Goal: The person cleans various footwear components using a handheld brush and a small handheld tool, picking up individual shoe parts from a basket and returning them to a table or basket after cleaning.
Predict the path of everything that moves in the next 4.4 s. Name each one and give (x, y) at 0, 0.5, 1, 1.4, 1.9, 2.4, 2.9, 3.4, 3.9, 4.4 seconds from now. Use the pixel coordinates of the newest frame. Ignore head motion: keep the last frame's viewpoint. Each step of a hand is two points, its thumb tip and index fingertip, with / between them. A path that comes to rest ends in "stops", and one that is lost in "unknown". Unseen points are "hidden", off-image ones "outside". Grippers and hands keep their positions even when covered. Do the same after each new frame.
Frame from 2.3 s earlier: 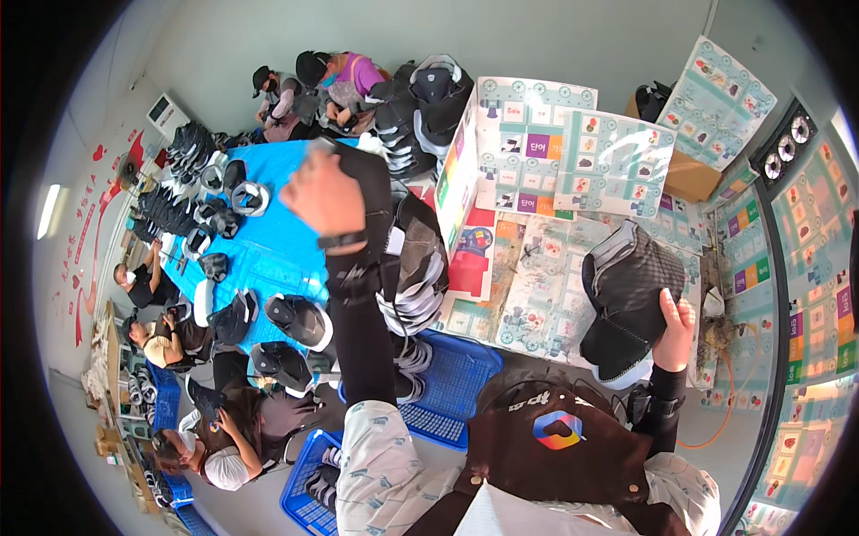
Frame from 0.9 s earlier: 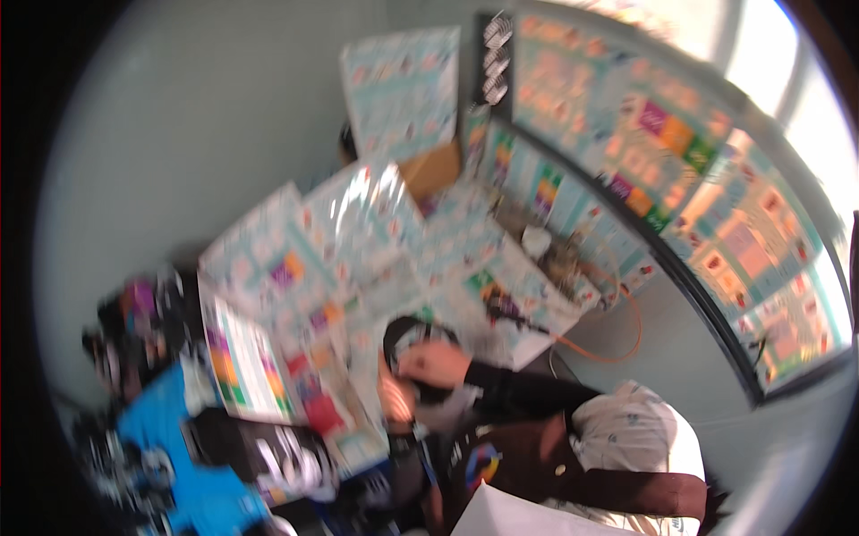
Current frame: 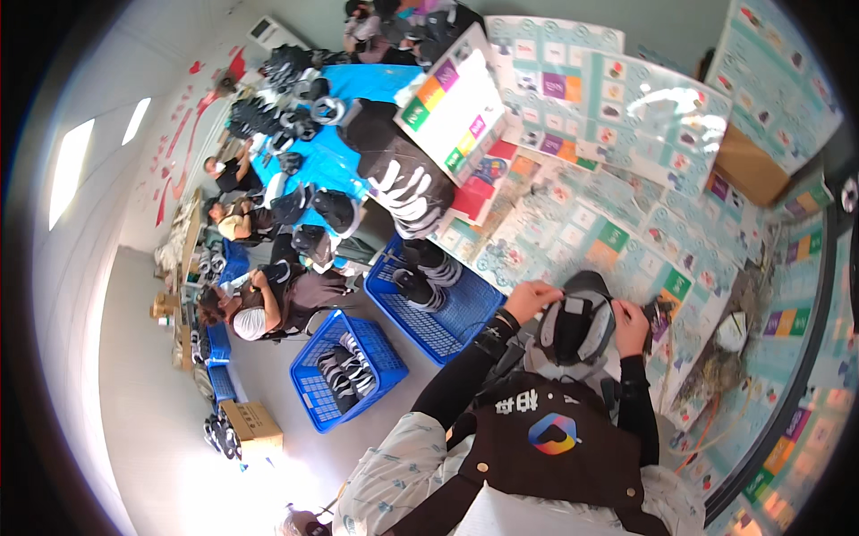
black and white shoe upper: (574, 326) (563, 311) (564, 263) (577, 266) (585, 278) (584, 281) (578, 276) stops
handheld spray gun with hoses: (656, 319) (656, 319) (656, 319) (656, 319) (656, 319) (664, 316) (637, 309) (625, 318) (621, 310) (637, 312)
left hand: (557, 291)/(556, 287) (548, 257)/(553, 264) (524, 227)/(535, 222) (538, 253)/(549, 253) (563, 244)/(556, 241) (562, 252)/(558, 247) (560, 250)/(554, 243) (555, 248)/(552, 243) (557, 249)/(553, 243) (556, 247)/(552, 251)
right hand: (615, 299)/(618, 299) (608, 277)/(605, 279) (621, 271)/(625, 263) (595, 304)/(591, 310) (597, 320)/(603, 321) (652, 325)/(666, 319) (624, 317)/(625, 309) (618, 327)/(617, 318) (615, 319)/(616, 311) (624, 322)/(624, 313)

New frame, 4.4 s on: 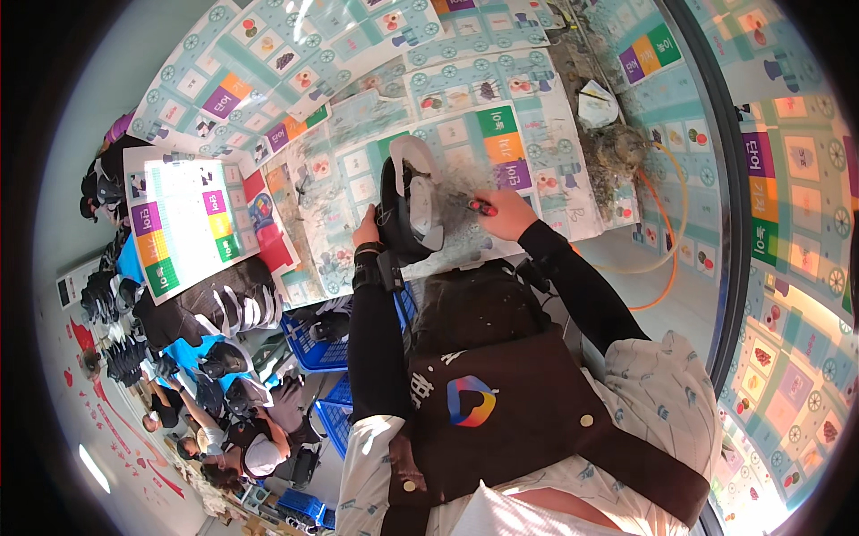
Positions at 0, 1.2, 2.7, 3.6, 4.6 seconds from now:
black and white shoe upper: (409, 201) (401, 190) (391, 227) (400, 244) (405, 251)
handheld spray gun with hoses: (478, 205) (462, 213) (450, 218) (464, 224) (461, 232)
left hand: (370, 204)/(373, 208) (361, 192)/(361, 196) (358, 204)/(359, 202) (363, 215)/(363, 219) (366, 225)/(365, 227)
right hand: (480, 216)/(473, 205) (463, 224)/(455, 214) (454, 223)/(446, 216) (469, 230)/(462, 222) (470, 236)/(469, 234)

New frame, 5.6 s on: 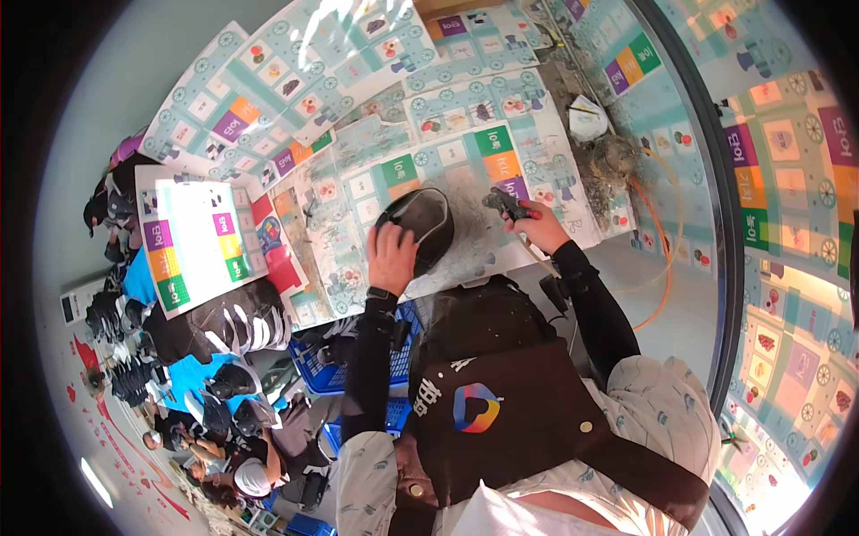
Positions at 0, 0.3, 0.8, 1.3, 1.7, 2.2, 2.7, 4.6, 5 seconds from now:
black and white shoe upper: (417, 228) (404, 230) (387, 203) (388, 207) (376, 209) (383, 175) (379, 189) (389, 256) (373, 261)
handheld spray gun with hoses: (511, 206) (515, 206) (483, 222) (476, 236) (475, 244) (467, 213) (461, 213) (519, 200) (519, 200)
left hand: (415, 243)/(409, 228) (372, 230)/(364, 223) (422, 186)/(420, 182) (423, 190)/(420, 184) (408, 187)/(407, 182) (420, 186)/(418, 168) (407, 205)/(403, 192) (357, 302)/(350, 289) (337, 296)/(328, 279)
right hand: (516, 219)/(509, 211) (521, 224)/(511, 214) (492, 232)/(484, 221) (483, 237)/(480, 228) (483, 247)/(477, 239) (476, 224)/(471, 213) (468, 222)/(465, 215) (454, 218)/(459, 201) (419, 225)/(426, 225)

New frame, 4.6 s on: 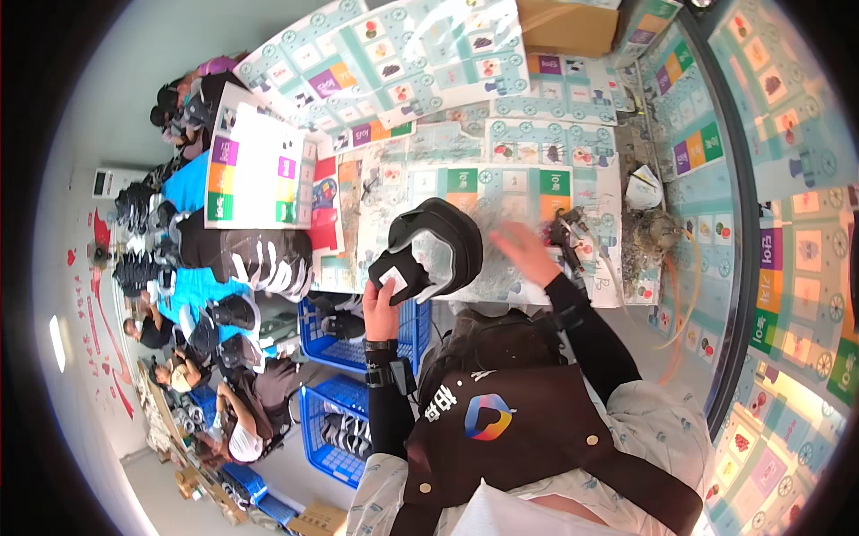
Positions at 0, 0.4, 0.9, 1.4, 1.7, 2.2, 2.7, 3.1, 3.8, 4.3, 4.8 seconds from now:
black and white shoe upper: (432, 249) (419, 245) (391, 254) (397, 265) (393, 250) (391, 252) (376, 259) (370, 262) (368, 272) stops
left hand: (388, 278)/(386, 264) (374, 265)/(371, 247) (349, 286)/(345, 267) (355, 285)/(354, 274) (352, 268)/(354, 259) (349, 270)/(351, 257) (342, 273)/(347, 261) (337, 278)/(340, 266) (336, 286)/(338, 272) stops
right hand: (502, 237)/(511, 225) (472, 229)/(477, 232) (438, 231)/(455, 247) (423, 206)/(439, 213) (437, 230)/(440, 221) (439, 236)/(440, 231) (433, 263)/(426, 240) (450, 244)/(445, 231) (447, 242)/(444, 234) (427, 245)/(411, 215) (432, 243)/(414, 216)

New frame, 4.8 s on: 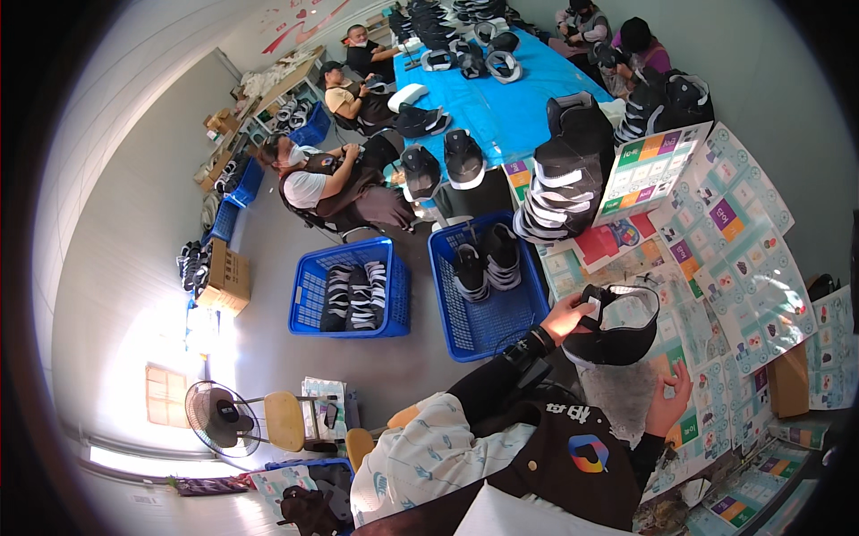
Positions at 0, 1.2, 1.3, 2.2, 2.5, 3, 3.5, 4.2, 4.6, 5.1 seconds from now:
black and white shoe upper: (613, 327) (600, 214) (604, 240) (583, 330) (589, 336) (603, 360) (624, 374) (650, 374) stops
handheld spray gun with hoses: (665, 456) (665, 456) (665, 456) (665, 456) (665, 456) (665, 456) (674, 450) (704, 449) (701, 452) (692, 452)
left hand: (593, 302)/(596, 296) (574, 170)/(564, 136) (580, 194)/(586, 161) (572, 299)/(585, 286) (579, 307)/(589, 292) (597, 351)/(606, 328) (623, 354)/(635, 337) (660, 356)/(665, 344) stops
right hand: (662, 377)/(682, 357) (665, 373)/(672, 365) (665, 376)/(672, 369) (654, 375)/(660, 368) (655, 384)/(661, 380) (638, 458)/(658, 454) (656, 443)/(662, 451) (658, 439)/(663, 434) (657, 441)/(664, 431) (649, 445)/(655, 438)

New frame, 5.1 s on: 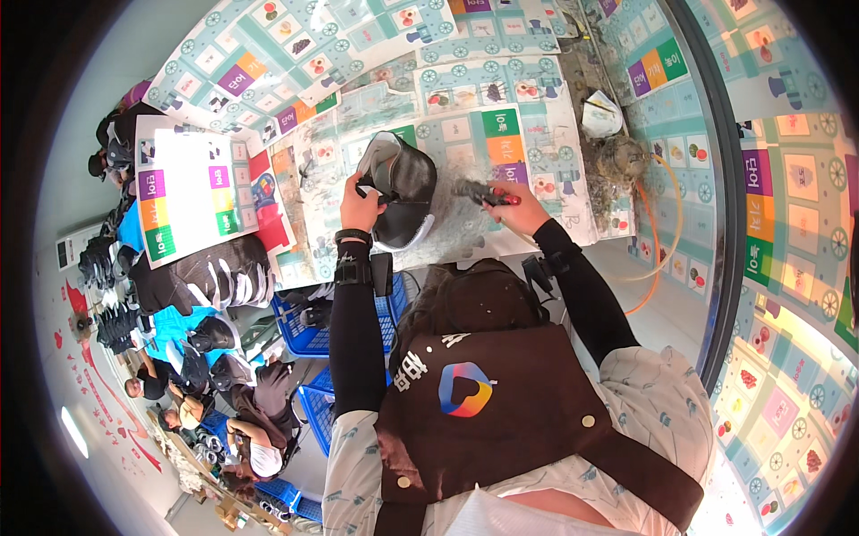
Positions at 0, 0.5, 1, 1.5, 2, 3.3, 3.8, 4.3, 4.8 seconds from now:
black and white shoe upper: (399, 190) (376, 190) (380, 189) (374, 181) (381, 187) (382, 186) (326, 243) (164, 385) (132, 452)
handheld spray gun with hoses: (483, 194) (468, 214) (466, 226) (479, 211) (468, 221) (465, 242) (511, 164) (520, 173) (520, 173)
left hand: (371, 188)/(361, 170) (340, 193)/(341, 159) (351, 187)/(350, 162) (343, 176)/(354, 162) (353, 179)/(366, 167) (353, 178)/(363, 164) (300, 280)/(299, 262) (185, 422)/(175, 433) (274, 337)/(267, 335)
right hand: (490, 209)/(484, 195) (481, 228)/(470, 209) (479, 235)/(472, 221) (487, 221)/(481, 209) (483, 227)/(473, 216) (480, 247)/(469, 234) (505, 182)/(511, 158) (489, 198)/(485, 187) (427, 229)/(421, 220)

